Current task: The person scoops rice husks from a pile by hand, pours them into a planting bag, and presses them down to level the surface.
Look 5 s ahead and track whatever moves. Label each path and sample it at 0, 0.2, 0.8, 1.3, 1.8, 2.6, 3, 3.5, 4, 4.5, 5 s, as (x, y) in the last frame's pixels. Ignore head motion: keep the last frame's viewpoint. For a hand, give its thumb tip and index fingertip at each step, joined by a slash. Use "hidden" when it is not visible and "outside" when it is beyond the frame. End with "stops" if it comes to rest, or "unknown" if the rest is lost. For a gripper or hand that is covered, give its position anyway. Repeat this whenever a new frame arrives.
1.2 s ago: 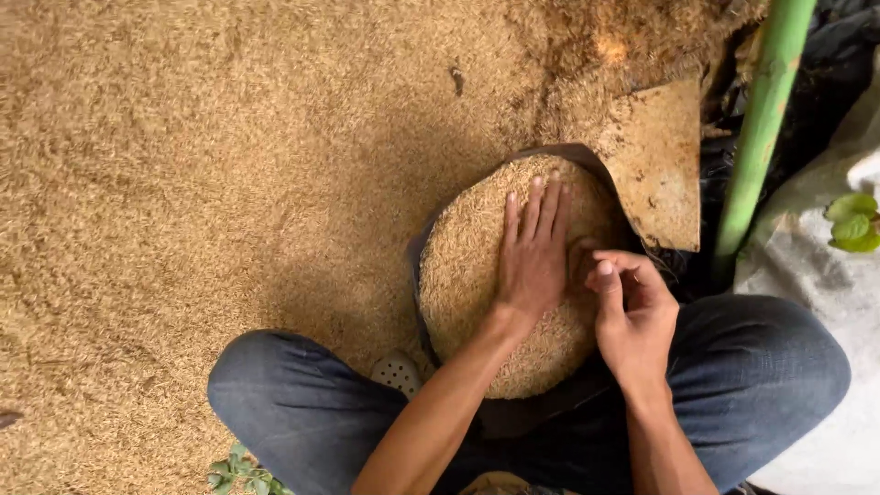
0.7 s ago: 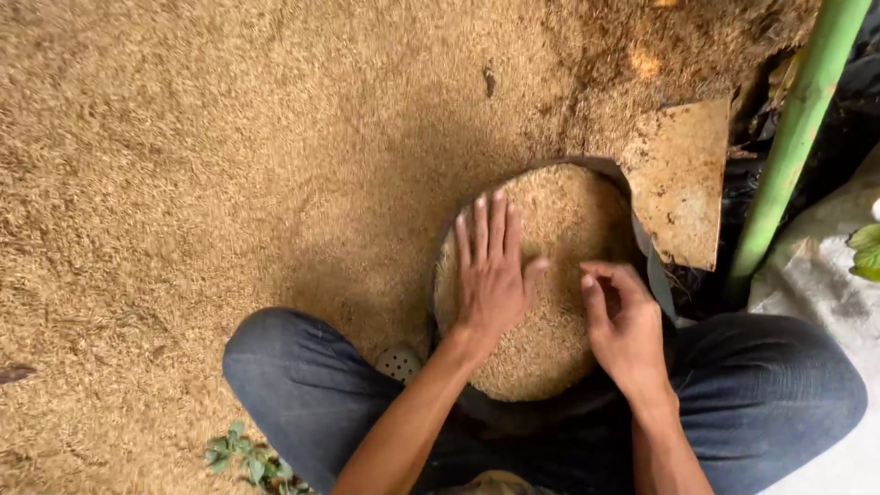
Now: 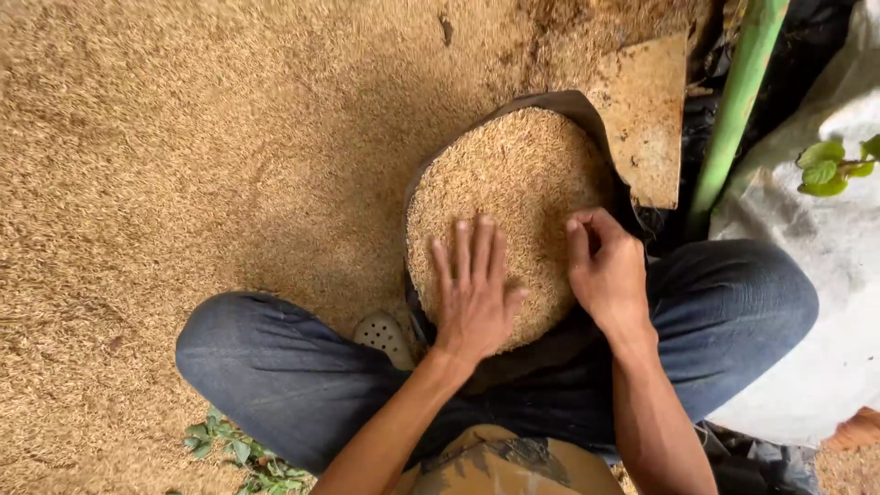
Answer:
bagful of rice husks: (512, 228) (508, 232) (493, 237) (503, 252) (509, 254) (493, 250) (504, 246) (494, 243) (492, 243) (510, 249) (515, 238)
left hand: (533, 286)/(504, 229) (561, 310)/(546, 260) (509, 227)/(498, 177) (486, 229)/(476, 181) (493, 230)/(483, 185) (490, 224)/(487, 174) (499, 267)/(480, 223) (491, 262)/(474, 217) (490, 245)/(471, 199) (503, 239)/(489, 189) (532, 247)/(514, 211)
right hand: (573, 222)/(573, 222) (574, 231)/(573, 224) (523, 221)/(555, 178) (500, 203)/(525, 162) (504, 203)/(530, 165) (501, 197)/(514, 153) (523, 231)/(546, 197) (515, 243)/(543, 203) (511, 236)/(551, 194) (524, 231)/(551, 194) (557, 210)/(559, 188)

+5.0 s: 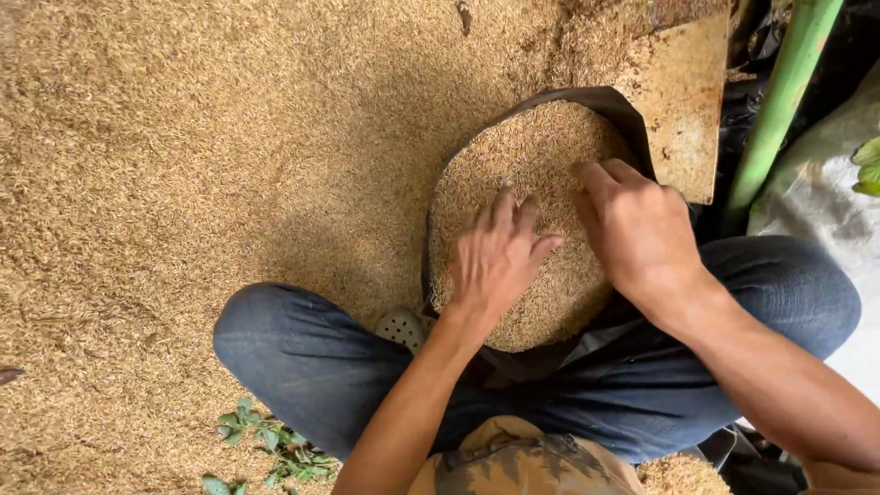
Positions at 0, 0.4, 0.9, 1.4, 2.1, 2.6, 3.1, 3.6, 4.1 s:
bagful of rice husks: (533, 226) (521, 225) (509, 233) (506, 236) (491, 241) (504, 238) (512, 231) (482, 231) (482, 231)
left hand: (552, 235)/(531, 196) (594, 288)/(584, 232) (592, 317)/(593, 290) (553, 225)/(536, 174) (545, 198)/(523, 139) (503, 215)/(444, 167) (493, 242)/(446, 194) (451, 203)/(438, 215) (237, 117)/(234, 106)
right hand: (576, 196)/(579, 172) (581, 227)/(546, 199) (565, 207)/(557, 186) (581, 201)/(550, 185) (538, 213)/(556, 229) (559, 209)/(553, 205) (553, 194)/(543, 177) (547, 143)/(550, 165) (467, 143)/(455, 155)

